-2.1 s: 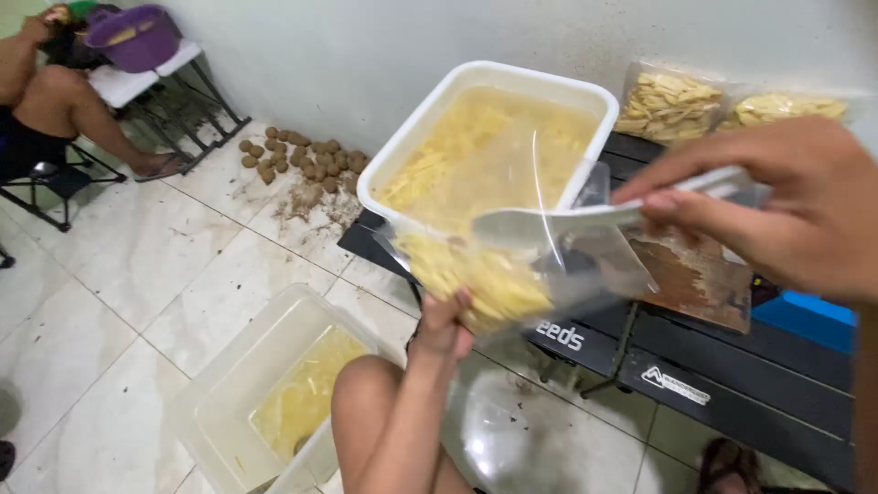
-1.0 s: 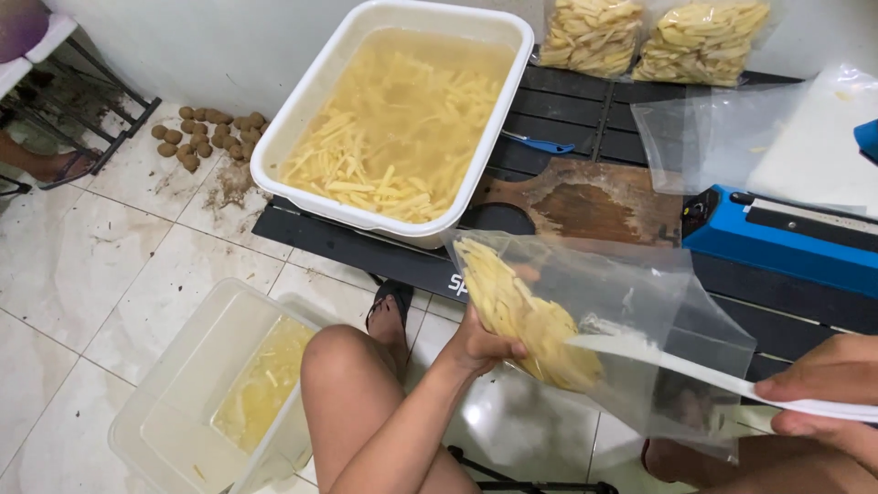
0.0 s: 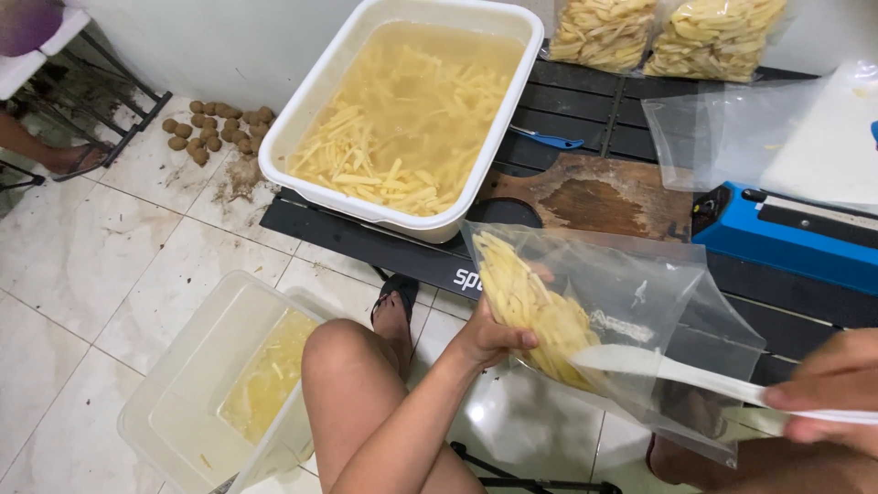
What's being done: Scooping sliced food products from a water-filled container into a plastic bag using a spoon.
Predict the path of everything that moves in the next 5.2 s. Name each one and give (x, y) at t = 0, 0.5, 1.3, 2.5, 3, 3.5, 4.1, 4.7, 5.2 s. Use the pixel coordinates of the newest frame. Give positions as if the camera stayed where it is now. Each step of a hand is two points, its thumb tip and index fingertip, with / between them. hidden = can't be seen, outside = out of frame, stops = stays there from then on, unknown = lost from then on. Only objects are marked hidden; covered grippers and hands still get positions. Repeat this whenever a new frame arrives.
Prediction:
clear plastic bag with potato strips: (606, 327) (596, 302) (605, 263) (571, 256) (607, 261) (554, 252) (594, 261) (606, 270) (642, 297)
white plastic spoon: (713, 383) (697, 338) (753, 299) (722, 289) (727, 285) (750, 300) (755, 296) (771, 295) (845, 304)
left hand: (535, 341)/(546, 280) (527, 328)/(538, 273) (539, 290)/(536, 243) (536, 290)/(535, 244) (550, 290)/(549, 247) (511, 287)/(512, 254) (543, 291)/(540, 244) (548, 295)/(551, 251) (570, 320)/(570, 253)
right hand: (781, 424)/(754, 391) (763, 372)/(748, 355) outside/(823, 281) (843, 294)/(806, 297) (816, 283)/(783, 293) (816, 303)/(759, 299) outside/(843, 287) outside/(864, 282) outside

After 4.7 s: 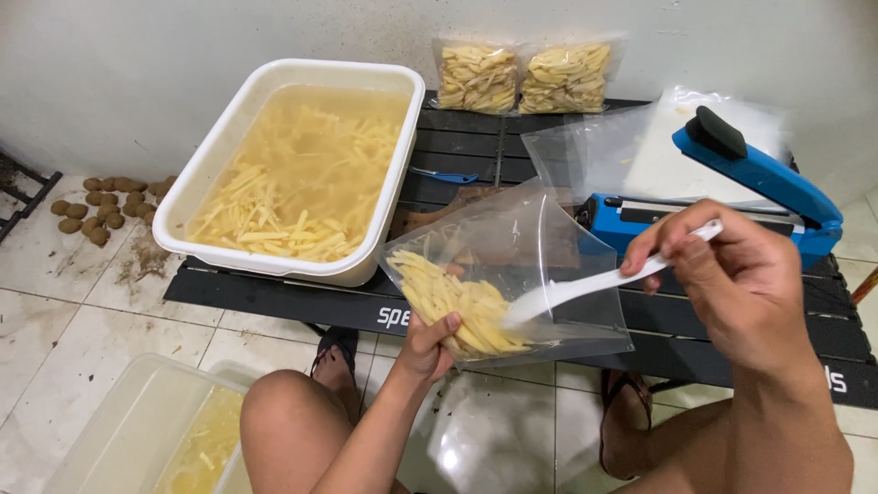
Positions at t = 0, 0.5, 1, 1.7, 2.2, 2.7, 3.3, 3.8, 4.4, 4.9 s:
clear plastic bag with potato strips: (505, 284) (528, 302) (277, 256) outside outside (55, 260) (28, 255) (37, 250) (20, 253) (6, 255)
white plastic spoon: (604, 280) (664, 278) (460, 249) (254, 219) (319, 150) (358, 119) (342, 178) (337, 192) (321, 200) (320, 198)
left hand: (458, 316)/(457, 276) (471, 334)/(466, 274) (292, 328)/(307, 266) (13, 327)/(42, 284) (68, 336)/(67, 300) (79, 323)/(106, 289) (89, 319)/(123, 289) stops
right hand: (677, 236)/(659, 257) (757, 238)/(736, 251) (701, 224)/(695, 193) (279, 214)/(268, 217) (353, 164)/(355, 160) (383, 106)/(390, 122) (354, 168)/(375, 171) (356, 175)/(371, 187) (335, 192)/(354, 199) (332, 186)/(340, 203)

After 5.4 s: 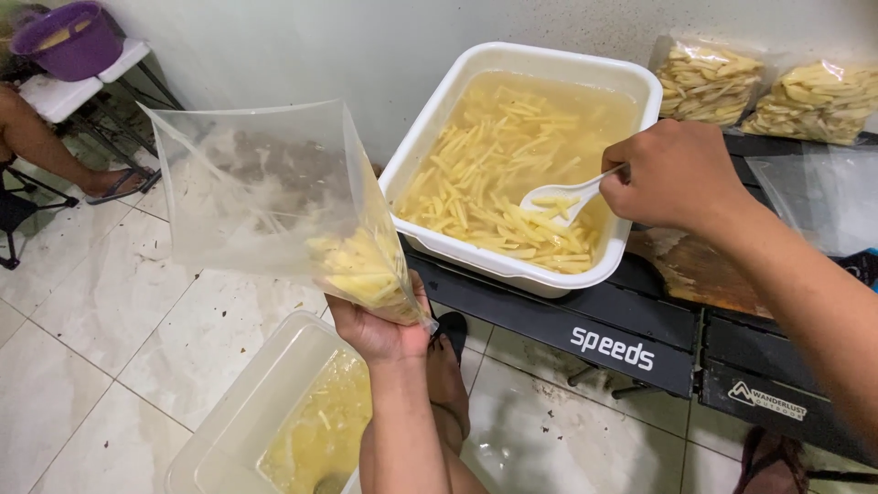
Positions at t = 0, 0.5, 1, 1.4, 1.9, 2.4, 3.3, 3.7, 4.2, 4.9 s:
clear plastic bag with potato strips: (285, 209) (287, 209) (285, 209) (288, 210) (281, 204) (290, 202) (288, 201) (294, 202) (313, 199) (300, 204)
white plastic spoon: (583, 191) (547, 204) (557, 193) (518, 207) (532, 187) (559, 185) (577, 214) (576, 224) (565, 220) (559, 213)
left hand: (334, 281)/(354, 257) (332, 285)/(357, 257) (332, 286)/(358, 259) (332, 283)/(359, 256) (330, 285)/(355, 258) (336, 276)/(361, 253) (335, 277)/(365, 251) stops
right hand: (618, 176)/(622, 187) (577, 191)/(589, 208) (590, 179)/(593, 202) (541, 197)/(545, 210) (561, 181)/(550, 198) (587, 168)/(584, 181) (599, 190)/(593, 200) (617, 213)/(601, 210) (610, 209)/(588, 208) (596, 200)/(588, 211)

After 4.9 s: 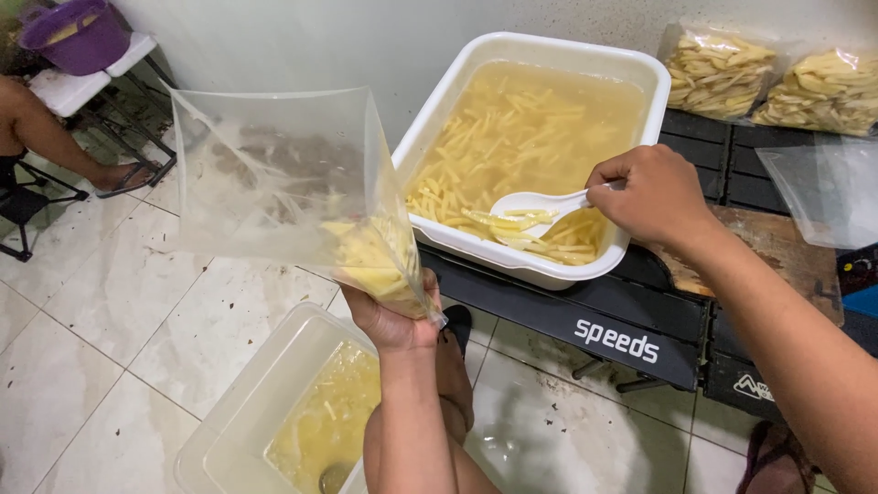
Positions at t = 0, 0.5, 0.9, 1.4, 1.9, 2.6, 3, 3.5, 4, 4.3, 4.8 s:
clear plastic bag with potato strips: (302, 195) (295, 191) (308, 187) (496, 229) (706, 301) (775, 343) (703, 321) (675, 307) (697, 304) (743, 325) (723, 316)
white plastic spoon: (562, 204) (584, 185) (596, 187) (774, 164) outside outside (751, 318) (748, 307) (804, 278) outside outside
spoonful of potato strips: (508, 224) (531, 200) (540, 200) (694, 176) outside (773, 336) (665, 333) hidden hidden hidden hidden
left hand: (349, 274)/(371, 244) (342, 272)/(373, 245) (348, 269)/(372, 242) (453, 290)/(436, 221) (646, 348)/(588, 266) (707, 396)/(632, 304) (648, 358)/(595, 297) (609, 331)/(578, 289) (600, 330)/(574, 285) (609, 340)/(587, 285) (599, 333)/(589, 286)
right hand: (599, 191)/(591, 202) (628, 174)/(610, 191) (638, 174)/(620, 192) (844, 135)/(826, 159) outside outside (816, 315)/(744, 308) (775, 314)/(723, 298) (863, 279)/(797, 264) outside outside

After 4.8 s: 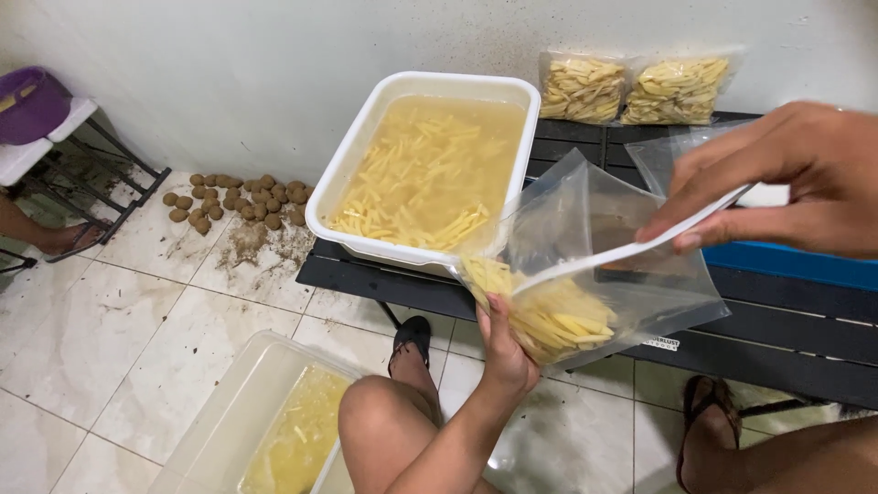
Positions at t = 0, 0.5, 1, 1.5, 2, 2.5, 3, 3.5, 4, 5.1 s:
clear plastic bag with potato strips: (583, 272) (567, 259) (284, 234) (263, 230) (213, 246) (223, 237) (230, 241) (234, 237) (236, 238) (243, 233)
white plastic spoon: (624, 251) (596, 240) (549, 102) (495, 119) (472, 126) (461, 168) (466, 151) (453, 179) (462, 182) (440, 185)
left hand: (489, 299)/(489, 266) (479, 298)/(478, 266) (274, 296)/(302, 247) (261, 289)/(290, 252) (258, 301)/(296, 270) (257, 293)/(295, 264) (263, 296)/(303, 266) (271, 292)/(303, 264) stops
right hand: (683, 250)/(633, 240) (654, 242)/(600, 224) (621, 78)/(601, 77) (514, 125)/(509, 119) (496, 125)/(499, 127) (476, 150)/(487, 168) (475, 132)/(498, 145) (455, 169)/(465, 165) (478, 166)/(484, 179) (458, 172)/(459, 181)

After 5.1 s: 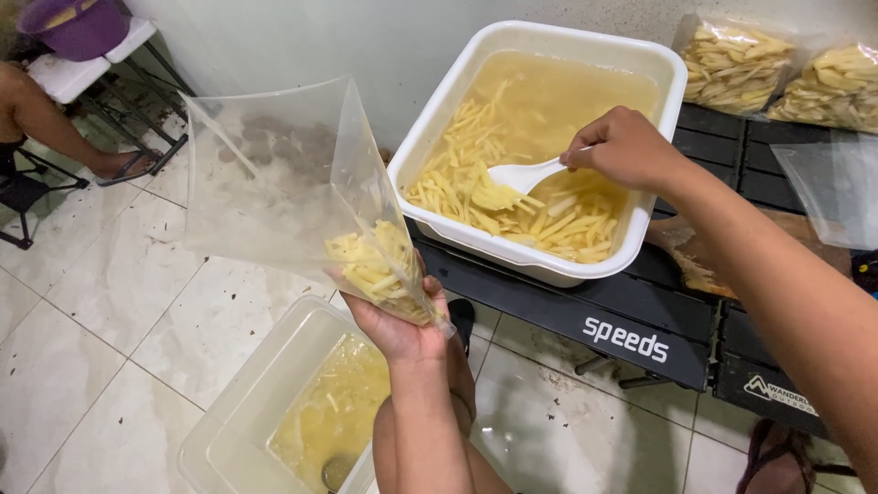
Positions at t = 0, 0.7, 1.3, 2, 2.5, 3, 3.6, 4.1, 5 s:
clear plastic bag with potato strips: (309, 199) (312, 198) (322, 195) (326, 195) (330, 194) (376, 190) (486, 220) (702, 328) (835, 487)
white plastic spoon: (542, 170) (604, 163) (588, 204) (605, 209) (621, 188) (642, 197) (793, 207) outside outside
spoonful of potato strips: hidden hidden (553, 241) (557, 236) (570, 209) (589, 216) (717, 215) outside outside
left hand: (339, 278)/(374, 245) (339, 274)/(379, 241) (341, 272)/(385, 241) (346, 268)/(385, 240) (349, 268)/(387, 239) (367, 263)/(400, 228) (432, 286)/(464, 223) (619, 383)/(602, 287) outside/(717, 420)
right hand: (570, 158)/(567, 168) (625, 146)/(622, 151) (610, 193)/(618, 188) (635, 195)/(635, 209) (657, 175)/(656, 196) (678, 180)/(683, 198) (870, 196)/(857, 225) outside outside

